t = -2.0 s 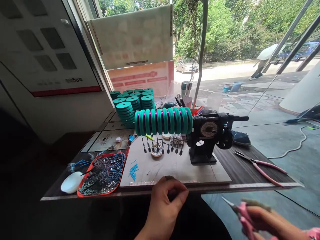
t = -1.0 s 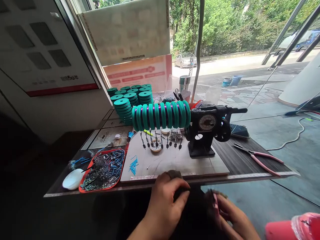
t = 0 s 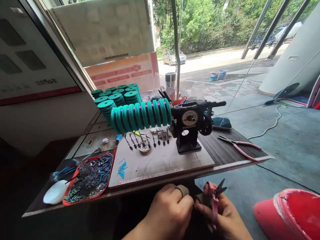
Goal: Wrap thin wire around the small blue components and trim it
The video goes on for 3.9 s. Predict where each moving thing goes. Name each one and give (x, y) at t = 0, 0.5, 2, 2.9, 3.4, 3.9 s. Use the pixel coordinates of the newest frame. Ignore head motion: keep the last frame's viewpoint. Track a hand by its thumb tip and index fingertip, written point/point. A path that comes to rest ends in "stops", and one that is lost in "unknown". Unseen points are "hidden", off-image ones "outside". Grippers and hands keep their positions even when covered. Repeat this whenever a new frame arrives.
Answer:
pink-handled scissors: (215, 199) (202, 191) (199, 197) (195, 199) (196, 198) (200, 201)
left hand: (189, 204)/(191, 208) (184, 194)/(187, 200) (193, 168)/(195, 172) (185, 170)/(189, 170) (184, 170)/(189, 172) (188, 182)/(191, 185)
right hand: (197, 203)/(204, 194) (191, 196)/(194, 189) (205, 196)/(203, 195) (206, 193)/(200, 194) (206, 197)/(202, 193) (203, 206)/(200, 205)

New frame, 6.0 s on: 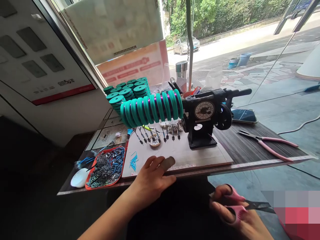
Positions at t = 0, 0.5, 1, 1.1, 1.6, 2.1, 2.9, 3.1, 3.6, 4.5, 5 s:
pink-handled scissors: (243, 206) (247, 206) (250, 209) (252, 207) (251, 197) (260, 208) (209, 198) (208, 198) (208, 198) (212, 199) (209, 198)
left hand: (164, 175)/(175, 179) (182, 185)/(177, 185) (188, 180)/(190, 185) (191, 181)/(193, 184) (211, 189)/(212, 196) (203, 164)/(205, 167) (201, 164)/(206, 168) (200, 164)/(205, 166) (197, 164)/(202, 167) (201, 179)/(201, 183) (197, 180)/(197, 183)
right hand: (214, 200)/(216, 205) (214, 197)/(217, 201) (220, 210)/(223, 203) (217, 206)/(226, 201) (221, 194)/(230, 190) (226, 182)/(236, 183) (215, 191)/(209, 186) (215, 192)/(210, 187) (217, 190)/(210, 188) (205, 204)/(214, 211) (204, 200)/(212, 210)

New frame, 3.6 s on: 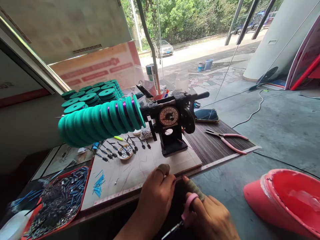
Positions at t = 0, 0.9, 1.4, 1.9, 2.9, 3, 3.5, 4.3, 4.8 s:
pink-handled scissors: (184, 217) (190, 212) (186, 213) (187, 210) (205, 218) (216, 217) (218, 205) (195, 206) (225, 214)
left hand: (171, 178)/(176, 180) (172, 201)/(173, 205) (168, 203)/(169, 205) (167, 201)/(168, 205) (135, 226)/(138, 235) (146, 223)/(148, 233) (179, 204)/(183, 201) (188, 195)/(193, 192) (174, 178)/(180, 181)
right hand: (191, 205)/(185, 203) (183, 222)/(192, 227) (181, 219)/(191, 226) (183, 214)/(193, 221) (188, 226)/(199, 233) (192, 221)/(194, 225) (193, 199)/(190, 203) (208, 195)/(200, 200) (201, 191)/(199, 186)

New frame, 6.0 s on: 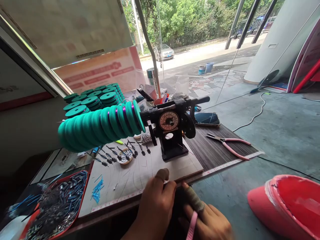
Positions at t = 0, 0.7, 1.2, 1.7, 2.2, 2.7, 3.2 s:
pink-handled scissors: (192, 227) (193, 227) (189, 225) (186, 226) (197, 231) (203, 231) (219, 229)
left hand: (168, 187)/(174, 188) (170, 186)/(174, 190) (167, 213)/(169, 216) (165, 219)/(167, 223) (126, 227)/(136, 224) (141, 239)/outside (179, 207)/(181, 214)
right hand: (188, 213)/(182, 208) (190, 217)/(185, 209) (189, 236)/outside (183, 239)/outside outside outside (187, 209)/(186, 213)

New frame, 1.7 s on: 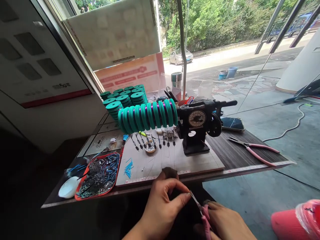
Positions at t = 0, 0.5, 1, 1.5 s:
pink-handled scissors: (202, 211) (215, 213) (222, 212) (239, 209)
left hand: (189, 193)/(190, 196) (156, 192)/(164, 192) (163, 209)/(161, 217) (200, 189)/(202, 194)
right hand: (199, 220)/(206, 230) (197, 217)/(207, 233) (202, 222)/(208, 233) (208, 189)/(207, 195)

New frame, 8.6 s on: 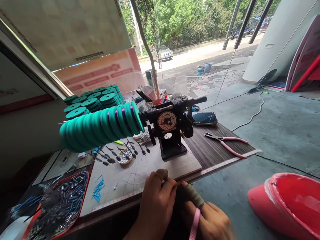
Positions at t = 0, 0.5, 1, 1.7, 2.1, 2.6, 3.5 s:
pink-handled scissors: (194, 225) (195, 226) (194, 222) (201, 224) (196, 232) (219, 225) (213, 227)
left hand: (170, 185)/(176, 185) (169, 186)/(175, 187) (176, 205)/(179, 206) (179, 217)/(182, 205) (183, 221)/(182, 190) (179, 210)/(186, 198) (179, 189)/(184, 196)
right hand: (193, 208)/(184, 206) (191, 208)/(184, 210) (191, 226)/(195, 229) (189, 219)/(193, 225) (174, 208)/(169, 204) (190, 205)/(184, 205) (193, 212)/(189, 219)

